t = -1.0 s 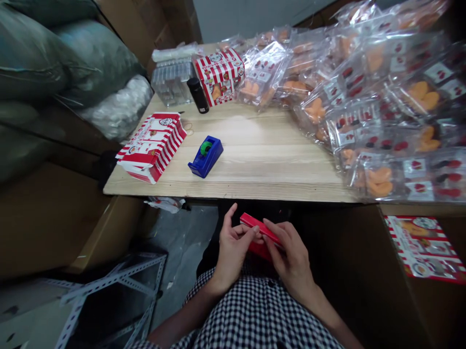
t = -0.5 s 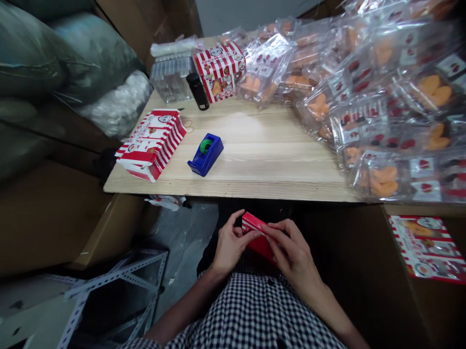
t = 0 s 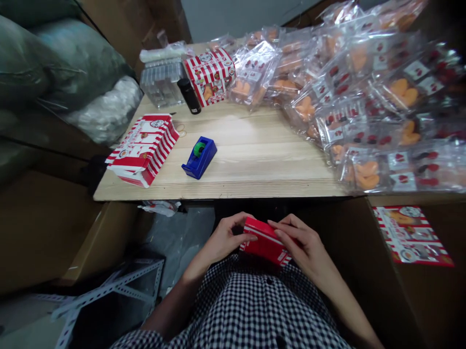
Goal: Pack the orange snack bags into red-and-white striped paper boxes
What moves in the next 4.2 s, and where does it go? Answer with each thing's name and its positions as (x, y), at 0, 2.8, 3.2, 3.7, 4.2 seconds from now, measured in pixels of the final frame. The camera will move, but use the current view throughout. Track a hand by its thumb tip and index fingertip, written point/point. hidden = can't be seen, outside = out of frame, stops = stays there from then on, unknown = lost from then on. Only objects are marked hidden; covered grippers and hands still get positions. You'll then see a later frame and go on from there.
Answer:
red-and-white striped paper box: (265, 243) hidden (416, 238) stops
red-and-white striped paper box: (140, 142) (137, 122) (258, 216) (253, 228) (245, 222)
left hand: (261, 238)/(260, 227) (131, 163)/(142, 156) (230, 207)/(219, 185) (248, 224)/(250, 221) (256, 203)/(256, 208)
right hand: (282, 232)/(269, 224) (292, 218)/(291, 196) (280, 217)/(271, 207) (269, 225)/(259, 216) (241, 244)/(257, 203)

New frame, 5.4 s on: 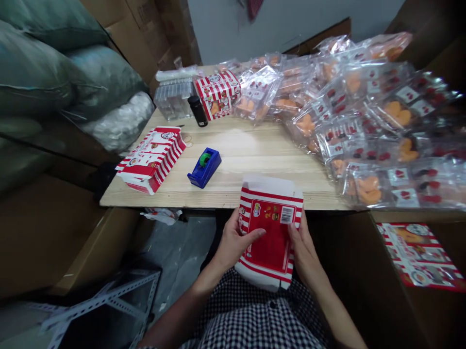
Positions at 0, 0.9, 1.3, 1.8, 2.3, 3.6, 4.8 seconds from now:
red-and-white striped paper box: (269, 234) (268, 236) (267, 230) (271, 229) (266, 238) (263, 241) (260, 245)
left hand: (265, 230)/(254, 209) (262, 234)/(261, 219) (259, 224)/(259, 208) (259, 237)/(264, 230) (245, 213)/(241, 196) (246, 207)/(251, 208) (250, 206)/(253, 197)
right hand: (289, 222)/(299, 201) (288, 244)/(280, 215) (277, 223)/(279, 216) (280, 241)/(275, 227) (271, 247)/(270, 237) (287, 216)/(284, 207) (277, 211)/(273, 200)

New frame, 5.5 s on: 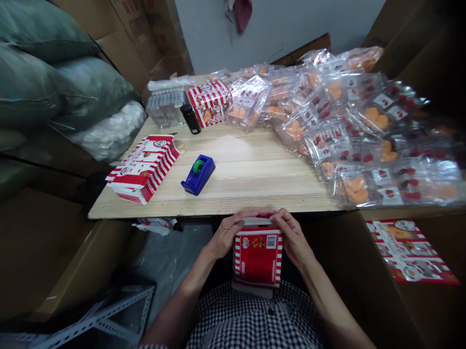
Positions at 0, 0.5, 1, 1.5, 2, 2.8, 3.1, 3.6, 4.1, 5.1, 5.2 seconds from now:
left hand: (245, 222)/(259, 214) (252, 224)/(257, 218) (254, 218)/(261, 218) (253, 238)/(263, 222) (252, 240)/(262, 221) (246, 231)/(252, 222) (245, 231)/(252, 224) (243, 240)/(251, 232) (235, 223)/(240, 209) (185, 190)/(186, 193) (185, 191)/(185, 194)
right hand: (278, 216)/(277, 223) (275, 224)/(266, 217) (273, 221)/(266, 218) (280, 231)/(271, 224) (278, 228)/(270, 223) (279, 226)/(272, 226) (277, 225)/(272, 226) (274, 245)/(263, 239) (268, 238)/(262, 231) (282, 232)/(281, 222) (283, 231)/(283, 220)

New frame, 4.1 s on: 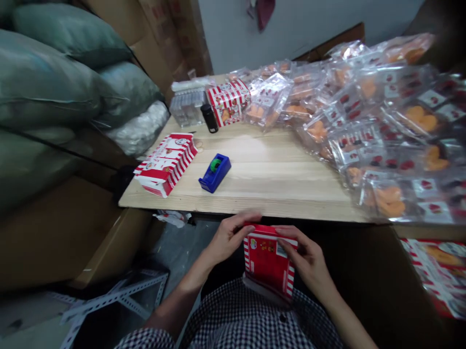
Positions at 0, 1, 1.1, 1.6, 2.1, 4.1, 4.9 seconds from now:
red-and-white striped paper box: (269, 260) (278, 253) (278, 250) (281, 236) (277, 235) (262, 178) (262, 176)
clear bag of orange snacks: (419, 199) (419, 199) (419, 199) (419, 199) (419, 199) (412, 191) (438, 191)
left hand: (249, 223)/(254, 210) (201, 187)/(202, 190) (201, 188)/(200, 191) (266, 237)/(256, 209) (272, 232)/(252, 208) (243, 187)/(243, 177) (424, 199)/(422, 170)
right hand: (283, 242)/(276, 234) (297, 238)/(297, 227) (298, 237)/(298, 226) (293, 248)/(286, 240) (289, 251)/(281, 241) (406, 189)/(403, 178) (378, 234)/(370, 225)

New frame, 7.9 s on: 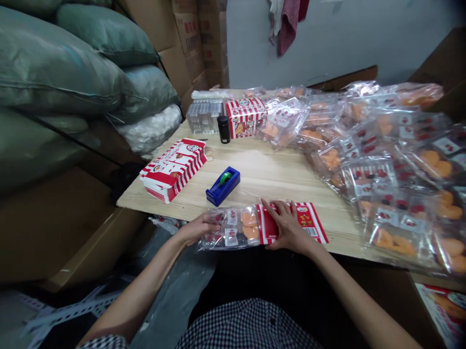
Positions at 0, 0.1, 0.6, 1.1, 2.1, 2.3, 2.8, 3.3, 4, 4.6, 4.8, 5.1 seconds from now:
red-and-white striped paper box: (292, 223) (291, 225) (295, 223) (295, 221) (301, 331) (314, 324) (292, 310) (279, 302) (277, 291) (284, 318) (288, 319) (284, 309)
clear bag of orange snacks: (232, 228) (229, 229) (245, 223) (254, 214) (313, 290) (330, 289) (291, 292) (279, 289) (278, 271) (286, 280) hidden hidden
left hand: (225, 230)/(226, 226) (224, 231)/(226, 226) (234, 224)/(236, 216) (242, 213)/(238, 203) (307, 297)/(313, 318) (321, 291)/(337, 273) (274, 276)/(278, 281) (252, 272)/(263, 276) (264, 259)/(268, 259) (265, 273)/(278, 269) (270, 285)/(281, 279) (270, 275)/(277, 268)
right hand: (268, 245)/(263, 200) (267, 247)/(261, 203) (270, 239)/(267, 197) (267, 235)/(269, 194) (314, 294)/(318, 252) (335, 284)/(332, 255) (309, 292)/(305, 277) (293, 285)/(288, 277) (306, 274)/(291, 257) (310, 284)/(306, 281) (313, 288)/(305, 286) (303, 293)/(296, 278)

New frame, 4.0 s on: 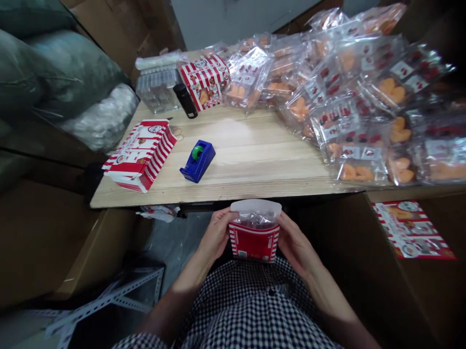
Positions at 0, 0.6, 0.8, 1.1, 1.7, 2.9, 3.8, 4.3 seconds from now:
red-and-white striped paper box: (254, 236) (261, 253) (263, 253) (261, 248) stops
left hand: (240, 215)/(245, 214) (243, 226)/(255, 220) (248, 233)/(257, 227) (249, 226)/(255, 219) (248, 224)/(256, 218) (249, 224)/(260, 218) (268, 227)/(274, 224) (266, 233)/(275, 224)
right hand: (277, 216)/(266, 207) (282, 223)/(278, 221) (285, 225)/(277, 225) (278, 232)/(270, 222) (277, 229)/(269, 223) (276, 234)/(265, 218) (275, 235)/(269, 207) (278, 230)/(266, 215)

